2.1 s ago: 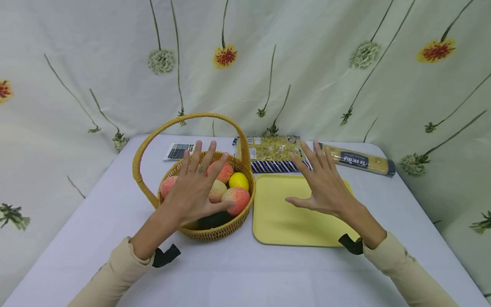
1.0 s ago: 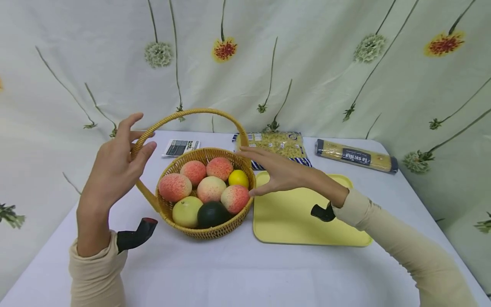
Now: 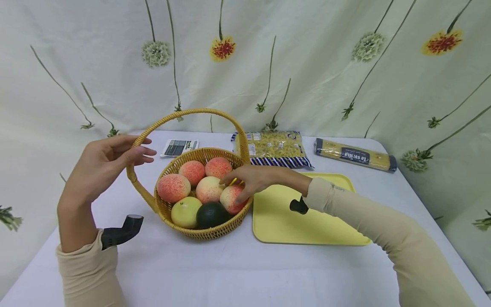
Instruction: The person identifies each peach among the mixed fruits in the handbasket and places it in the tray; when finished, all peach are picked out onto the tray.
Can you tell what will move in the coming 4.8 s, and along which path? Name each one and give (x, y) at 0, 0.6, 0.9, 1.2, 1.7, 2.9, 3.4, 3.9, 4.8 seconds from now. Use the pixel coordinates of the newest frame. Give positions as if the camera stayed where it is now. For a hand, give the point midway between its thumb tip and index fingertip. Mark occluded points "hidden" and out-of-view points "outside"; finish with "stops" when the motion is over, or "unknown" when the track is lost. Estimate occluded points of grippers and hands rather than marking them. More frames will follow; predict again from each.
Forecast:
pink and cream peach: (233, 199) (233, 200) (232, 199) (233, 198) (234, 190) (238, 179) (245, 175) (255, 171) (273, 169)
left hand: (139, 148) (134, 155) stops
right hand: (219, 192) (219, 196) (220, 197) (220, 195) (220, 187) (223, 176) (230, 175) (243, 168) (261, 168)

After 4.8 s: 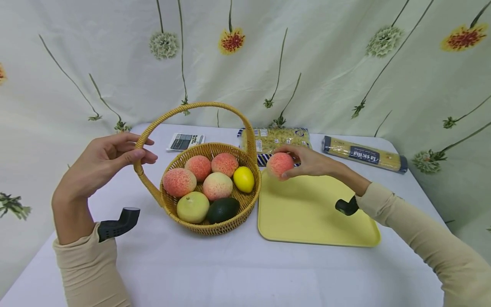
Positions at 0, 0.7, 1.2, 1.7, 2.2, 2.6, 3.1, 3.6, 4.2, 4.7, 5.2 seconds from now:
pink and cream peach: (280, 166) (277, 176) stops
right hand: (267, 165) (266, 176) (265, 176) (265, 177) (268, 178) (268, 178) (263, 164) (243, 163) (203, 166) (184, 163) (171, 164)

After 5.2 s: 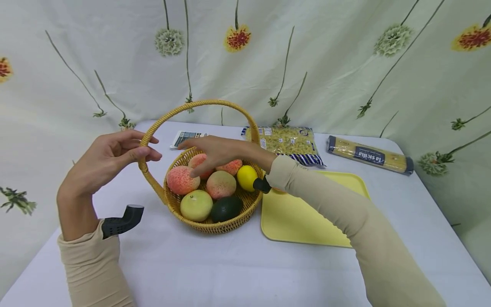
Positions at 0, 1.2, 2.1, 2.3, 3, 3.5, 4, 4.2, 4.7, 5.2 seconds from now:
right hand: (175, 162) (166, 181) (168, 186) (169, 186) (169, 186) (170, 184) (168, 183) (166, 181) (165, 181) (173, 179)

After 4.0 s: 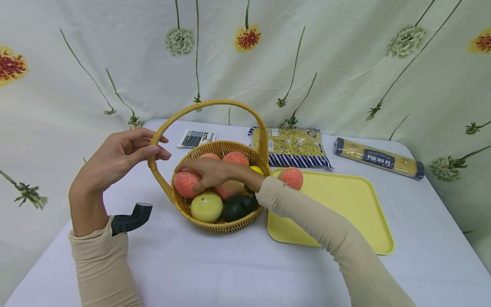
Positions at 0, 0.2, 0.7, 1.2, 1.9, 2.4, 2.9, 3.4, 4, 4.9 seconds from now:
pink peach: (188, 183) (187, 182) (186, 182) (194, 180) (215, 184) (233, 186) (255, 179) (278, 183) (306, 175) (322, 175)
right hand: (175, 181) (174, 179) (173, 179) (181, 178) (203, 182) (223, 183) (244, 177) (268, 180) (296, 172) (313, 171)

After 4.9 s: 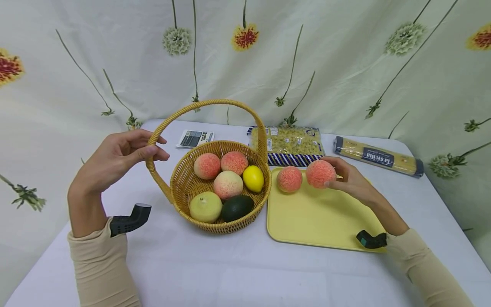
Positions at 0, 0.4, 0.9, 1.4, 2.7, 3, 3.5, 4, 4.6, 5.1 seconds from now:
pink peach: (321, 174) (323, 174) (323, 176) (323, 177) hidden (323, 182) stops

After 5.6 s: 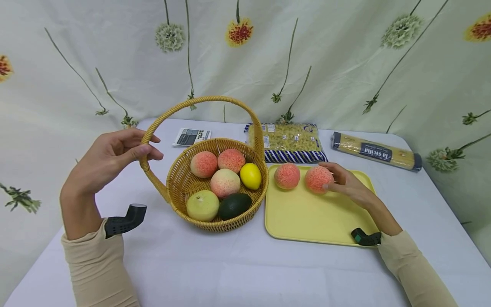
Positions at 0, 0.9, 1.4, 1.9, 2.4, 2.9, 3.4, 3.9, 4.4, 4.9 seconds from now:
right hand: (311, 174) (296, 156) (267, 160) (243, 164) (221, 168) (212, 172) (204, 176) (202, 178) (203, 184) (207, 186)

